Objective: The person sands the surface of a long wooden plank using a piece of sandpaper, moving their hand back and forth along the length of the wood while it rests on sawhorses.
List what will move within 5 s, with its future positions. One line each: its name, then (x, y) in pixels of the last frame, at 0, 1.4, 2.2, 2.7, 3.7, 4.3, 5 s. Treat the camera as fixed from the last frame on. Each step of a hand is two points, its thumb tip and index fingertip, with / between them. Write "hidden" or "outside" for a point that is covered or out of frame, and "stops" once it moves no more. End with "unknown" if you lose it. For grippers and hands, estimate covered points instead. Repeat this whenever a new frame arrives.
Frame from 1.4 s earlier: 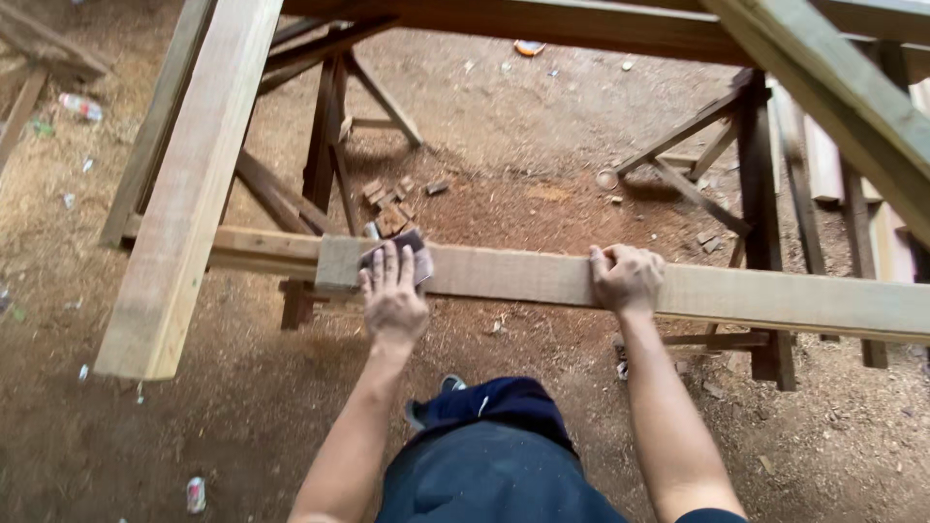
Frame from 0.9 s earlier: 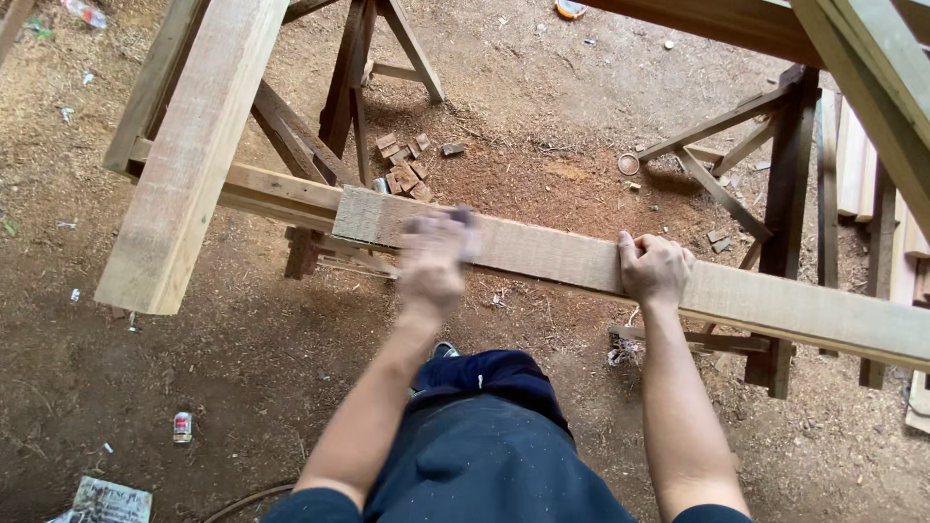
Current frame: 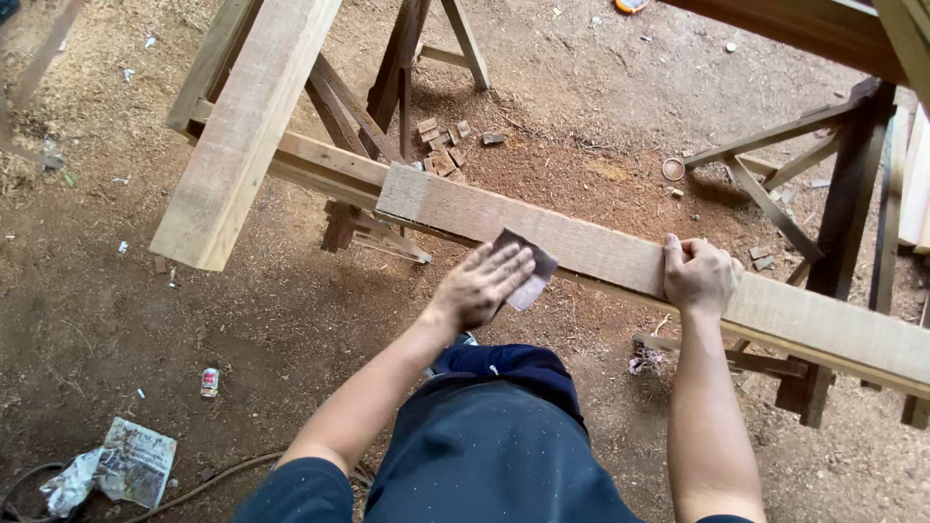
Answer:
dark purple sandpaper piece: (522, 269) (659, 308) (677, 245) (683, 267) (566, 244) (610, 259) (718, 305)
left hand: (479, 248)/(485, 223) (628, 280)/(605, 234) (552, 280)/(533, 197) (548, 277)/(534, 196) (543, 247)/(551, 239) (518, 275)/(522, 198) (540, 285)/(565, 207)
right hand: (669, 236)/(674, 257) (680, 300)/(673, 289) (660, 251)/(676, 212) (667, 268)/(696, 238) (580, 270)/(596, 253) (600, 272)/(602, 247) (653, 299)/(662, 270)

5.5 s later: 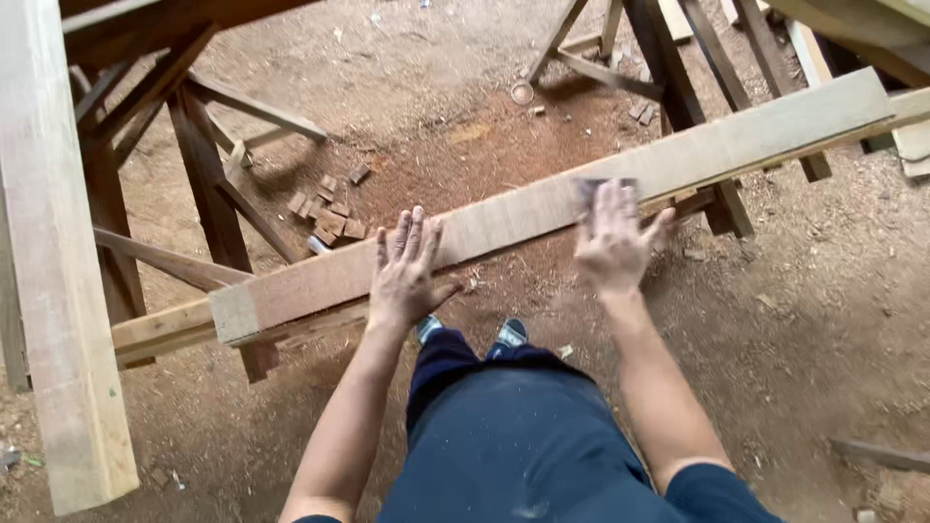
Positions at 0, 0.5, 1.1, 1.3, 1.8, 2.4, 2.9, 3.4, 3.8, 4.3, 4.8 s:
dark purple sandpaper piece: (606, 200) (605, 192) (588, 199) (461, 247) (418, 249) (400, 254) (485, 215) (426, 218) (367, 265) (422, 249) (474, 219)
left hand: (463, 288)/(436, 220) (556, 305)/(543, 249) (527, 293)/(501, 286) (431, 270)/(388, 218) (403, 297)/(345, 225) (392, 288)/(345, 236) (395, 289)/(349, 236) (398, 292)/(348, 214) (362, 304)/(326, 229) (356, 299)/(324, 231) (356, 297)/(323, 238)
right hand: (563, 214)/(578, 180) (584, 211)/(598, 184) (551, 218)/(563, 178) (481, 268)/(455, 237) (418, 272)/(399, 239) (408, 279)/(398, 243) (452, 228)/(458, 194) (413, 229)/(423, 212) (383, 275)/(385, 254) (414, 278)/(416, 249) (422, 243)/(436, 225)

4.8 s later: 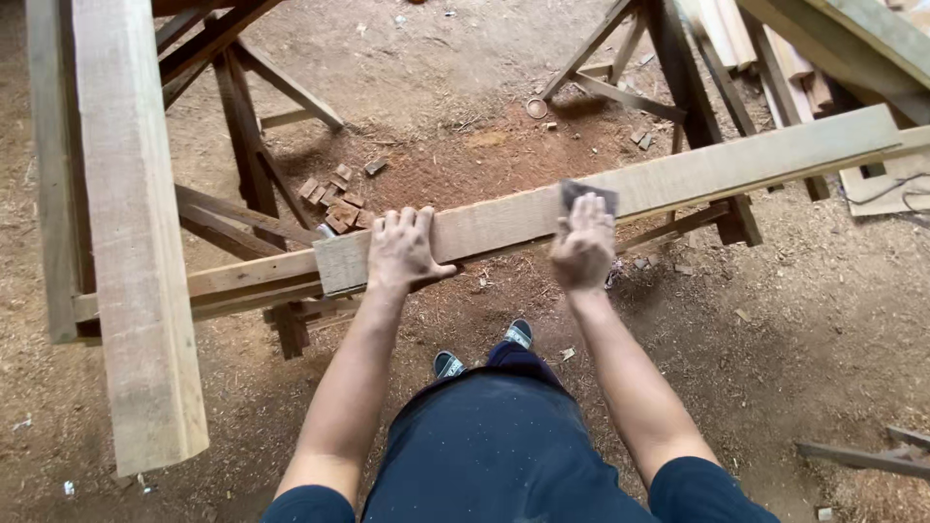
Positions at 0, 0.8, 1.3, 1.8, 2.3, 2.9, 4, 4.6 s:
dark purple sandpaper piece: (589, 203) (591, 214) (500, 240) (482, 243) (558, 236) (723, 182) (622, 183) (688, 196)
left hand: (453, 276)/(422, 217) (457, 276)/(421, 218) (452, 280)/(415, 224) (451, 281)/(409, 222) (439, 298)/(412, 225) (661, 262)/(640, 219) (584, 239)/(557, 167) (582, 239)/(586, 175)
right hand: (535, 224)/(543, 209) (566, 232)/(564, 220) (521, 251)/(510, 234) (500, 246)/(491, 242) (588, 235)/(577, 239) (711, 196)/(709, 182) (632, 204)/(622, 192) (683, 201)/(669, 184)

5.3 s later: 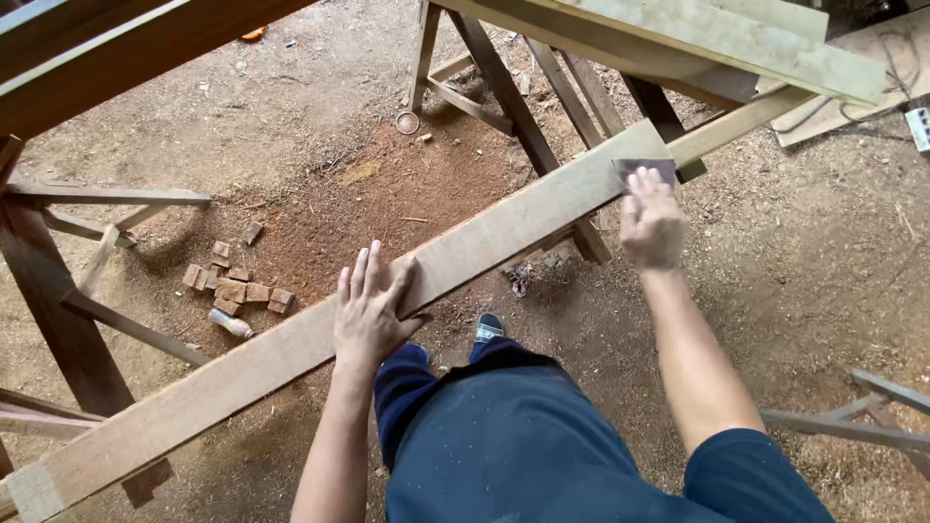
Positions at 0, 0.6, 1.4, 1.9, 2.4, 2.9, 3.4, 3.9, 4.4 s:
dark purple sandpaper piece: (644, 179) (478, 225) (591, 156) (625, 122) (595, 172) (509, 218) (554, 194) (549, 175) (601, 158)
left hand: (432, 328)/(408, 259) (461, 320)/(418, 259) (448, 304)/(399, 242) (441, 299)/(392, 250) (430, 298)/(388, 249) (437, 298)/(396, 248) (525, 266)/(484, 187) (522, 222)/(474, 164) (510, 265)/(452, 196)
right hand: (624, 190)/(614, 186) (504, 239)/(491, 237) (597, 163)/(594, 162) (598, 144)/(592, 130) (592, 188)/(579, 166) (506, 235)/(492, 223) (517, 231)/(529, 164) (516, 209)/(517, 157) (546, 204)/(565, 145)

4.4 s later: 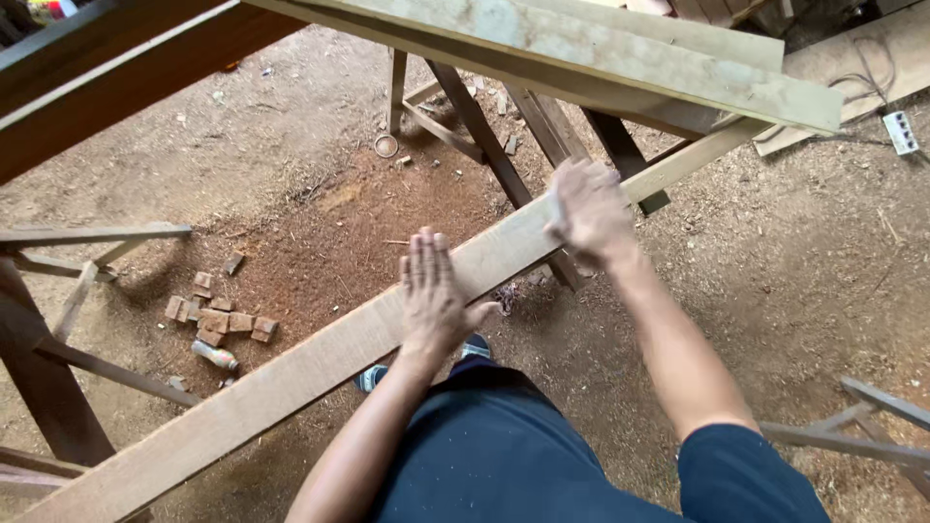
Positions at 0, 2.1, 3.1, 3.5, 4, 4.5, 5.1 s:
dark purple sandpaper piece: (581, 193) (436, 253) (342, 345) (447, 268) (323, 371) (335, 340) (319, 359)
left hand: (495, 306)/(432, 241) (359, 391)/(289, 338) (355, 384)/(294, 347) (359, 402)/(292, 347) (299, 452)/(223, 400) (255, 470)/(183, 420) (242, 474)/(178, 430)
right hand: (529, 241)/(544, 180) (425, 262)/(437, 247) (341, 364)/(334, 319) (422, 298)/(419, 252) (302, 394)/(295, 348) (300, 363)/(309, 318) (289, 382)/(295, 337)

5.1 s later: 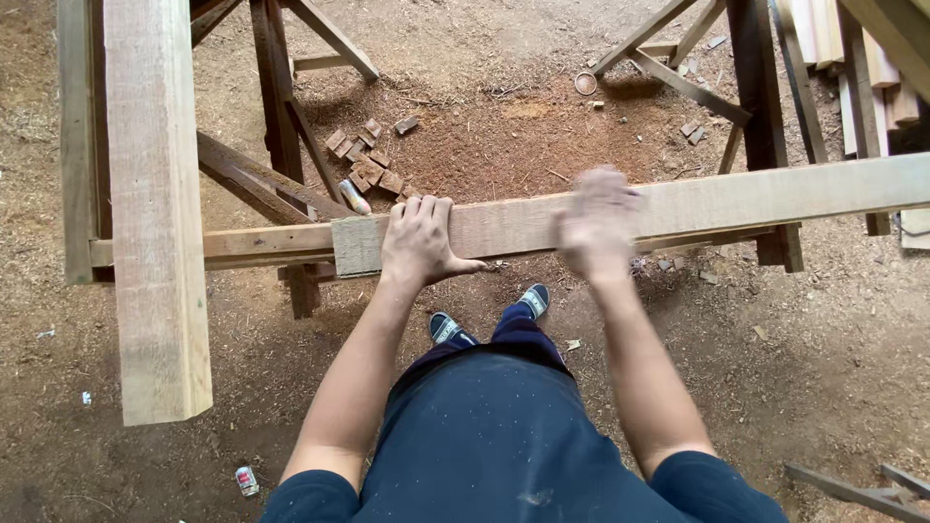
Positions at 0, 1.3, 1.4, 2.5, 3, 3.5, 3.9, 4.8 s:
dark purple sandpaper piece: (600, 203) (525, 221) (616, 199) (644, 204) (563, 226) (543, 224) (533, 214) (492, 232)
left hand: (484, 271)/(440, 207) (486, 269)/(439, 203) (487, 270)/(441, 200) (486, 274)/(442, 199) (430, 211)/(415, 204) (426, 208)/(413, 220) (428, 206)/(419, 216) (418, 201)/(415, 221)
right hand: (556, 213)/(583, 177) (517, 232)/(515, 192) (586, 203)/(593, 167) (625, 208)/(624, 180) (534, 247)/(540, 202) (504, 252)/(503, 209) (493, 237)/(506, 187) (478, 258)/(473, 218)

